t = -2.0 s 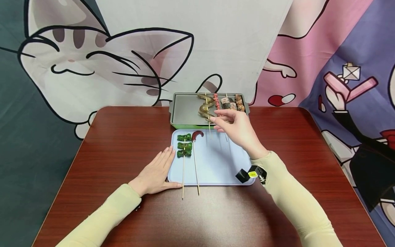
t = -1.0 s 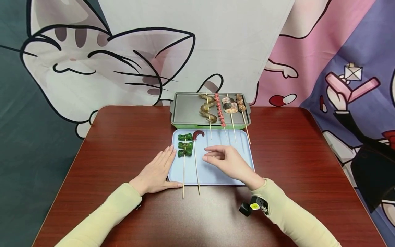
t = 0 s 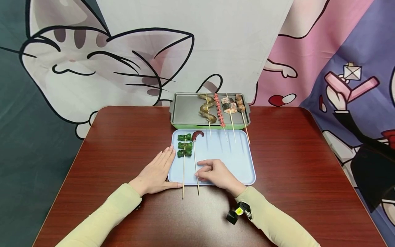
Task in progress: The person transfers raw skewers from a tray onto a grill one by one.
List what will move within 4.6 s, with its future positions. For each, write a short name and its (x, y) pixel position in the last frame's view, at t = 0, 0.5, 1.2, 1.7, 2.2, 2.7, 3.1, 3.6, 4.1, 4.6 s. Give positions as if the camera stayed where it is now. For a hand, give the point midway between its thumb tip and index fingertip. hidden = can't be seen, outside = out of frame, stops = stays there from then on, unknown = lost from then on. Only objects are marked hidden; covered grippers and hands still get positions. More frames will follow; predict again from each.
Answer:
dark red octopus tentacle skewer: (194, 152) (194, 152) (195, 152) (197, 152) (198, 154) (197, 153) (196, 152) (191, 136) (193, 111) (195, 114)
right hand: (196, 170) (194, 171) (195, 171) (197, 170) (199, 172) (200, 173) (200, 173) (195, 158) (194, 131) (194, 128)

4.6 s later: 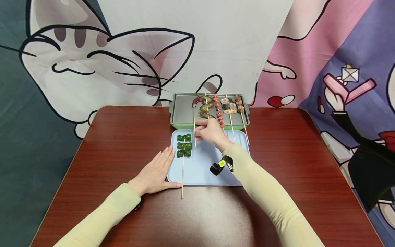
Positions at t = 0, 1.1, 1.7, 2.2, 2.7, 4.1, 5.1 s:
green pepper skewer: (184, 152) (184, 152) (184, 152) (184, 152) (185, 151) (179, 149) (180, 105)
right hand: (194, 128) (193, 159) (184, 167) (182, 170) (185, 171) (184, 176) (182, 131)

